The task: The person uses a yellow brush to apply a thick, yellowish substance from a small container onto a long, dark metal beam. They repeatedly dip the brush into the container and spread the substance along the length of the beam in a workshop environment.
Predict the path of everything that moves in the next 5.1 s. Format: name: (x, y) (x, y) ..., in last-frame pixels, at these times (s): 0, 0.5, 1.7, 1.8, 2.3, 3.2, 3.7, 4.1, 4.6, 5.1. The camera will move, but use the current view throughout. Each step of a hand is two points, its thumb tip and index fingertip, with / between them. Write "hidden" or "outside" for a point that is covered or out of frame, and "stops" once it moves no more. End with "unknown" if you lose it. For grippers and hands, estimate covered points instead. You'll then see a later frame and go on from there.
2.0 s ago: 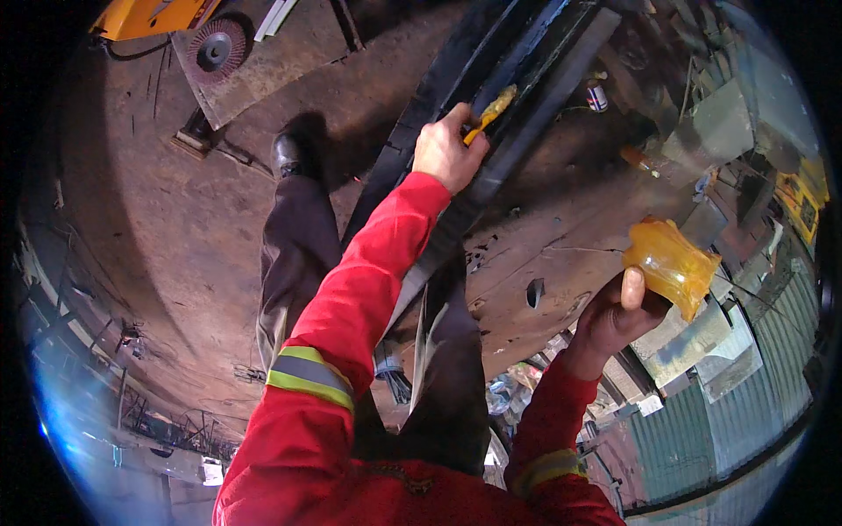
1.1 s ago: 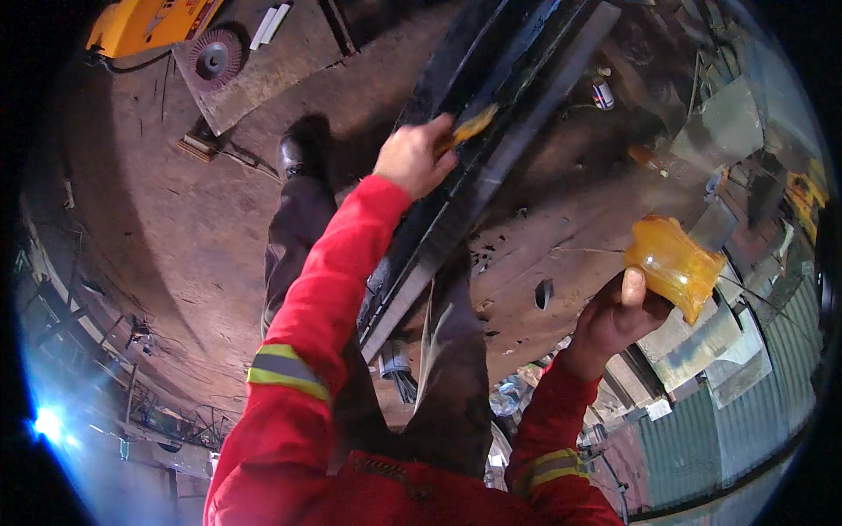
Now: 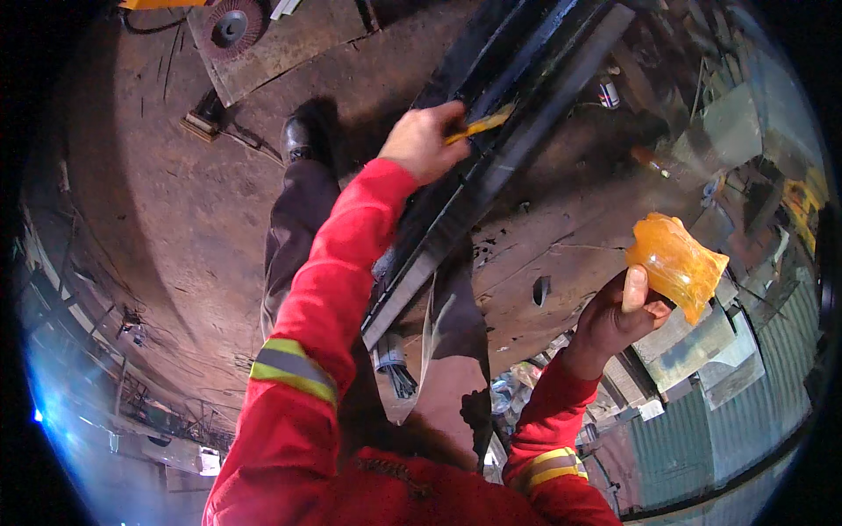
yellow paint brush: (482, 125) (447, 142) (493, 131) (494, 157) (454, 127) (486, 114) (498, 124) (452, 133) (477, 138) (531, 137)
small yellow plastic container: (676, 266) (662, 256) (671, 270) (672, 275) (669, 273) (662, 305) (660, 306) (664, 293) (654, 294) (605, 280)
left hand: (458, 142)/(454, 125) (436, 163)/(432, 156) (478, 160)/(471, 146) (475, 173)/(467, 161) (438, 148)/(432, 132) (463, 108)/(480, 93) (466, 115)/(472, 101) (436, 149)/(434, 133) (450, 150)/(461, 129) (530, 122)/(533, 117)
right hand: (635, 268)/(670, 249) (621, 264)/(658, 245) (634, 276)/(668, 256) (635, 278)/(669, 261) (630, 278)/(645, 272) (633, 306)/(645, 291) (637, 309)/(645, 291) (622, 297)/(637, 293) (614, 291)/(632, 285) (583, 272)/(605, 270)

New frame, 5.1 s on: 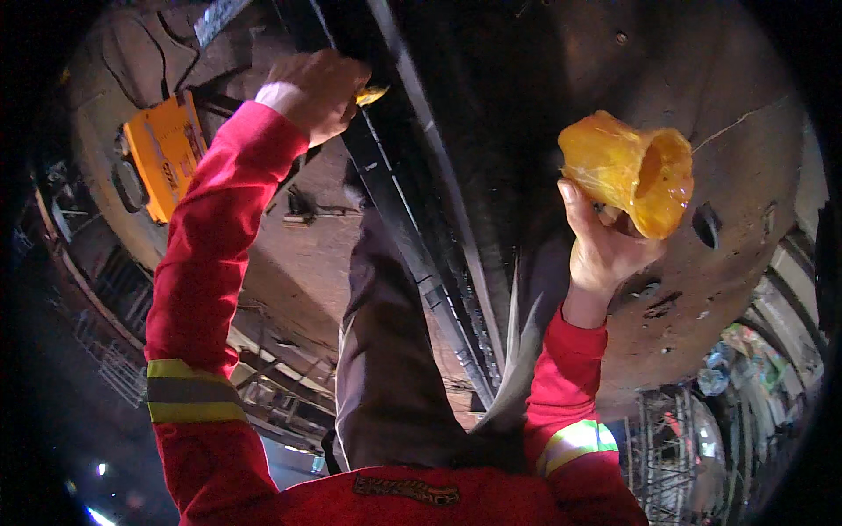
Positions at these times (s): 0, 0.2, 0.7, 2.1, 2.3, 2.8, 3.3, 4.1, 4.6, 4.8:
yellow paint brush: (368, 96) (364, 79) (372, 109) (351, 129) (337, 163) (320, 141) (329, 121) (305, 119) (339, 79) (351, 73)
small yellow plastic container: (628, 172) (639, 175) (649, 173) (657, 183) (622, 218) (544, 167) (492, 160) (491, 161) (511, 169) (532, 170)
left hand: (339, 97)/(343, 88) (336, 76)/(339, 69) (350, 112)/(362, 105) (329, 160)/(339, 140) (321, 193)/(322, 170) (306, 160)/(308, 144) (318, 142)/(319, 124) (311, 144)/(301, 129) (356, 107)/(354, 102) (370, 102)/(366, 98)
right hand: (557, 184)/(624, 154) (577, 183)/(637, 157) (589, 187)/(640, 161) (588, 203)/(655, 165) (551, 236)/(609, 200) (476, 208)/(560, 149) (452, 201)/(501, 140) (444, 205)/(509, 135) (470, 201)/(526, 139) (471, 207)/(567, 128)

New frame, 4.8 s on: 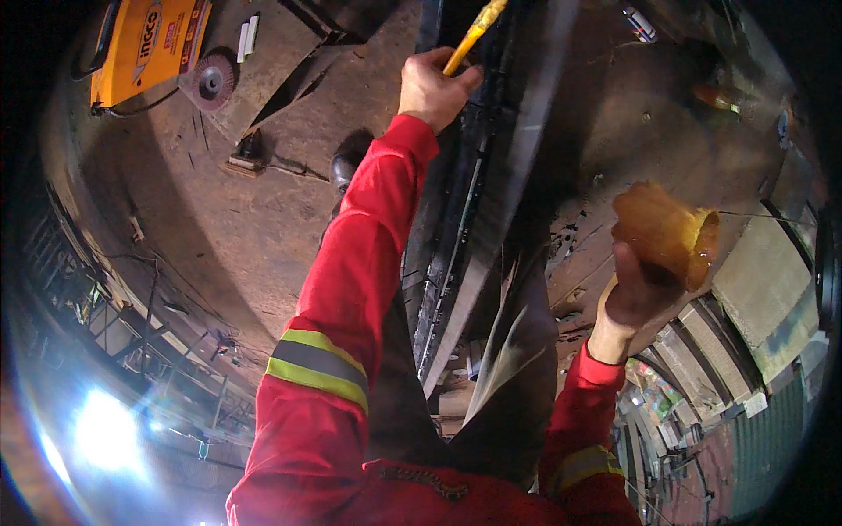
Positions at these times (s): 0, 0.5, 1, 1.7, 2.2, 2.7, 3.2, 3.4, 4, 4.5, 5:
yellow paint brush: (475, 33) (480, 35) (481, 35) (483, 36) (466, 27) (350, 47) (213, 145) (225, 145) (235, 142) (209, 163) (268, 171)
small yellow plastic container: (666, 234) (671, 239) (669, 237) (673, 237) (681, 249) (673, 244) (616, 196) (590, 189) (575, 185) (570, 198) (572, 218)
left hand: (480, 73)/(465, 65) (487, 75)/(474, 70) (483, 75)/(469, 68) (483, 77)/(469, 72) (474, 66)/(458, 66) (371, 92)/(380, 88) (240, 157)/(245, 157) (248, 148)/(254, 147) (259, 144)/(261, 146) (234, 164)/(239, 163) (288, 197)/(303, 188)
right hand: (609, 240)/(686, 215) (620, 248)/(688, 224) (616, 248)/(688, 223) (619, 248)/(691, 222) (631, 255)/(698, 233) (627, 250)/(671, 229) (564, 225)/(623, 192) (532, 224)/(594, 182) (520, 225)/(597, 166) (513, 240)/(614, 176) (488, 258)/(629, 203)

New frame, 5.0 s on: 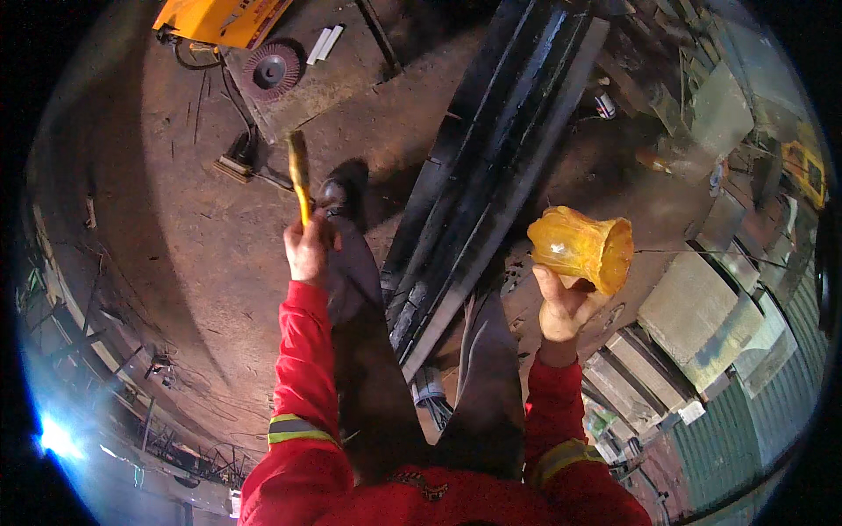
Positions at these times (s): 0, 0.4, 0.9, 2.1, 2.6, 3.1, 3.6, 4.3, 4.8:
yellow paint brush: (300, 178) (433, 140) (520, 81) (557, 36) (573, 19) (530, 74) (482, 139) (592, 319) (659, 358)
small yellow plastic container: (581, 249) (564, 262) (605, 255) (623, 266) (620, 270) (624, 289) (631, 300) (584, 288) (602, 309)
left hand: (319, 208)/(330, 203) (432, 174)/(408, 182) (501, 105)/(496, 93) (540, 38)/(536, 23) (555, 24)/(558, 17) (565, 4)/outside (468, 164)/(460, 149) (547, 329)/(587, 308) (649, 368)/(657, 358)
right hand: (525, 273)/(612, 241) (512, 275)/(581, 243) (560, 270)/(605, 250) (584, 277)/(623, 267) (585, 284)/(624, 265) (593, 298)/(617, 278) (602, 305)/(634, 289) (558, 299)/(598, 281) (582, 318)/(630, 311)

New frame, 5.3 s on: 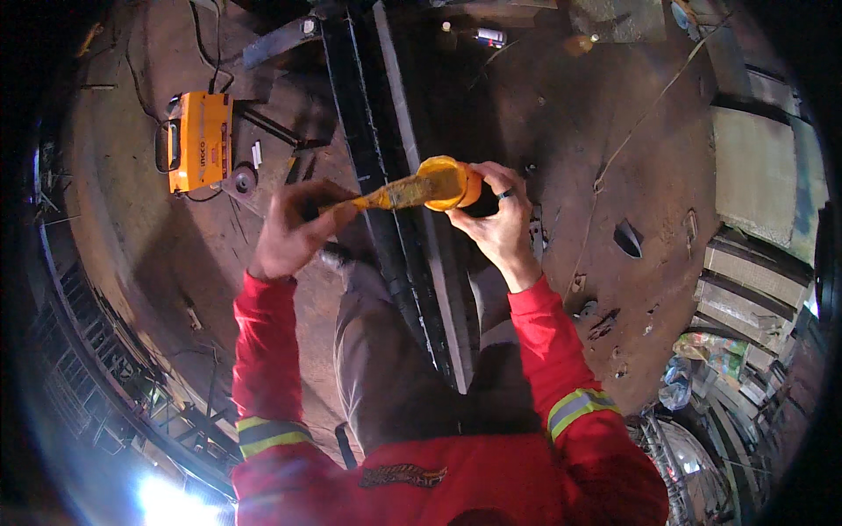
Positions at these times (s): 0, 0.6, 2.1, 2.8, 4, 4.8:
yellow paint brush: (391, 196) (309, 243) (261, 271) (370, 182) (382, 187) (382, 186)
small yellow plastic container: (449, 184) (391, 190) (448, 206) (454, 220) (456, 220) (443, 222)
left hand: (351, 213)/(353, 204) (273, 265)/(282, 253) (246, 307)/(258, 300) (367, 200)/(363, 193) (380, 206)/(375, 202) (383, 200)/(379, 197)
right hand: (452, 208)/(472, 170) (367, 224)/(402, 193) (421, 229)/(455, 198) (440, 236)/(453, 218) (442, 240)/(457, 216) (431, 242)/(444, 221)

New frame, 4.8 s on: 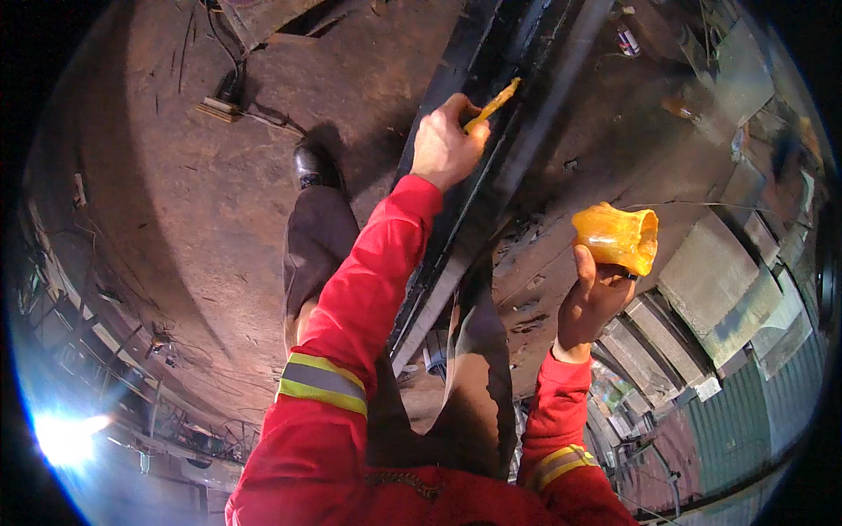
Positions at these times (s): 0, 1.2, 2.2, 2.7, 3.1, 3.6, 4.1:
yellow paint brush: (492, 105) (456, 149) (468, 139) (484, 104) (469, 119) (477, 126) (485, 148)
small yellow plastic container: (616, 238) (609, 241) (617, 249) (621, 250) (619, 249) (611, 244) (605, 253)
left hand: (484, 124)/(472, 114) (442, 174)/(434, 158) (449, 150)/(438, 146) (467, 115)/(455, 109) (449, 139)/(447, 126) (462, 152)/(460, 138) (459, 178)/(462, 161)

